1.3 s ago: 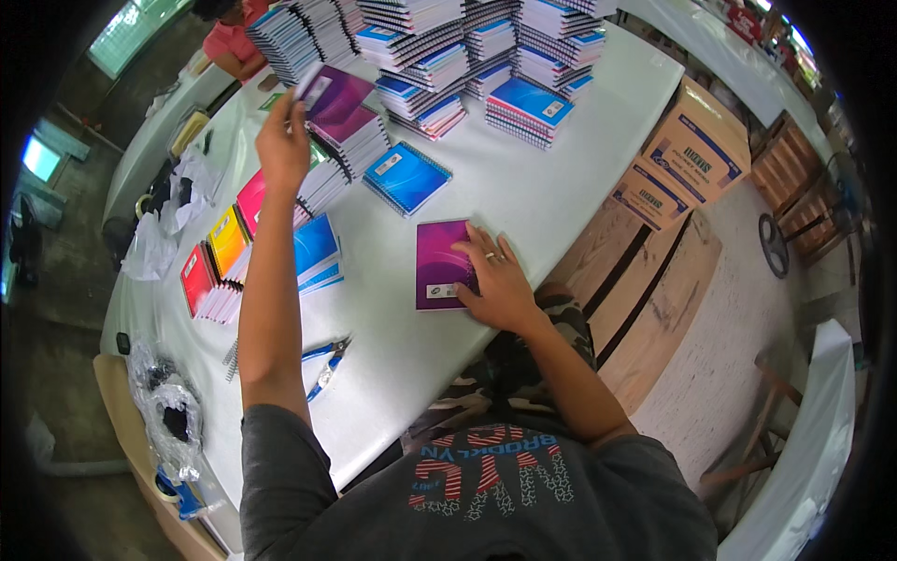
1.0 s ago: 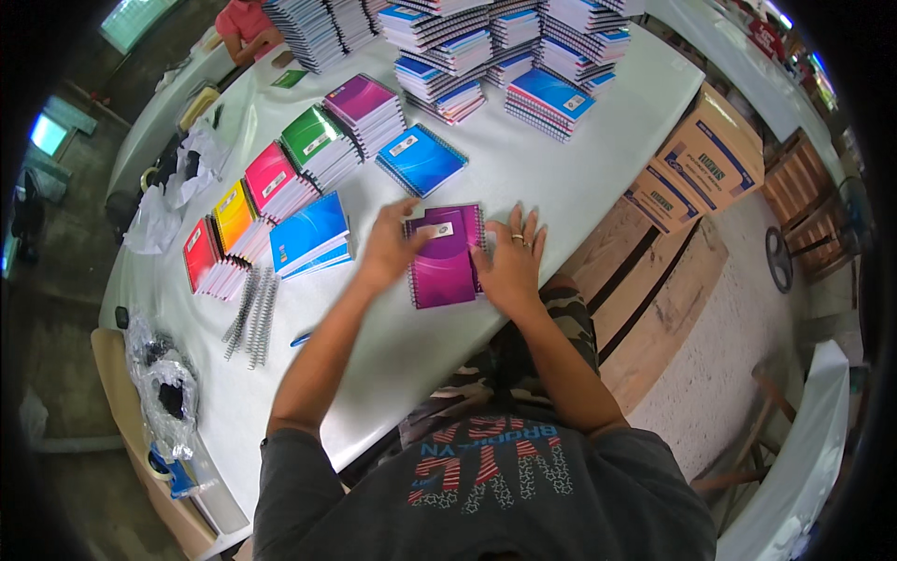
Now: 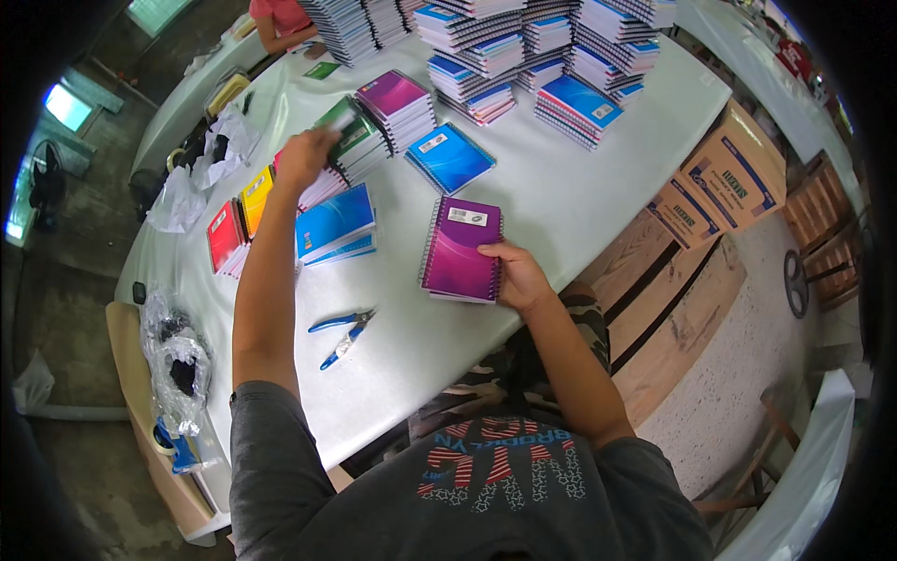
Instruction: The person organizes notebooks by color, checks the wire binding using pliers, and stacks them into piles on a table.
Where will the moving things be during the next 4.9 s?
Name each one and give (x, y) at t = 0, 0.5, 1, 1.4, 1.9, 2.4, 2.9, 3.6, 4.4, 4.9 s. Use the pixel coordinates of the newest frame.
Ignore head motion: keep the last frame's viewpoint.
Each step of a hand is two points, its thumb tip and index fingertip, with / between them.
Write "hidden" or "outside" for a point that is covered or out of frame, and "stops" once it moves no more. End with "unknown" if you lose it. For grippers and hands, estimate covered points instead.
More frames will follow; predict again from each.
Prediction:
purple spiral notebook: (464, 248) (490, 273) (483, 278) (502, 315) (489, 277) (492, 271) (491, 265) (467, 307) hidden hidden
green spiral notebook: (346, 128) (460, 245) (432, 285) (438, 275) (433, 237) (435, 247) (451, 258) (470, 253) (437, 249) (429, 237)
green spiral notebook: hidden hidden hidden (447, 332) (463, 285) (474, 253) hidden hidden hidden hidden
pink spiral notebook: (306, 160) (306, 160) (306, 160) (306, 160) (306, 160) (306, 160) (306, 160) (326, 144) (472, 262) (437, 246)
pink spiral notebook: hidden hidden hidden hidden hidden hidden hidden hidden (317, 156) (465, 261)
left hand: (333, 139)/(330, 134) (431, 284)/(454, 273) (408, 256)/(392, 241) (417, 240)/(408, 244) (427, 239)/(423, 228) (403, 238)/(420, 231) (420, 253)/(432, 234) (302, 167)/(291, 148) (326, 190)/(329, 167) (273, 218)/(266, 198)
right hand: (483, 244)/(463, 230) (516, 213)/(463, 219) (497, 224)/(449, 263) (475, 256)/(448, 270) (485, 240)/(465, 233) (491, 234)/(469, 236) (483, 245)/(465, 239) (489, 241)/(471, 232) (492, 236)/(473, 236) (474, 250)/(460, 240)

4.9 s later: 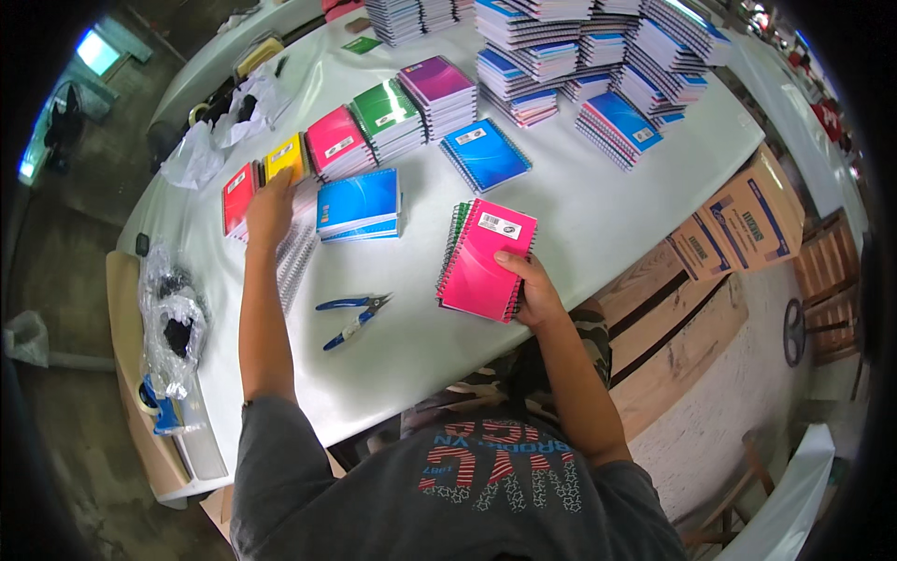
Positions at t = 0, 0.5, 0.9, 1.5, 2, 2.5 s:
pink spiral notebook: (489, 261) (502, 228) (501, 214) (532, 226) (526, 219) hidden
yellow spiral notebook: (285, 161) (496, 290) (493, 275) (507, 305) (501, 316) hidden
red spiral notebook: (238, 196) (238, 196) (240, 194) (490, 263) (492, 268) (496, 271)
left hand: (294, 186)/(290, 165) (463, 246)/(479, 237) (261, 212)/(250, 192) (473, 321)/(480, 285) (367, 216)/(344, 174) (490, 288)/(478, 231)
right hand: (501, 252)/(487, 239) (521, 246)/(488, 247) (514, 252)/(493, 247) (520, 244)/(498, 235) (510, 262)/(502, 234) (481, 283)/(525, 226)

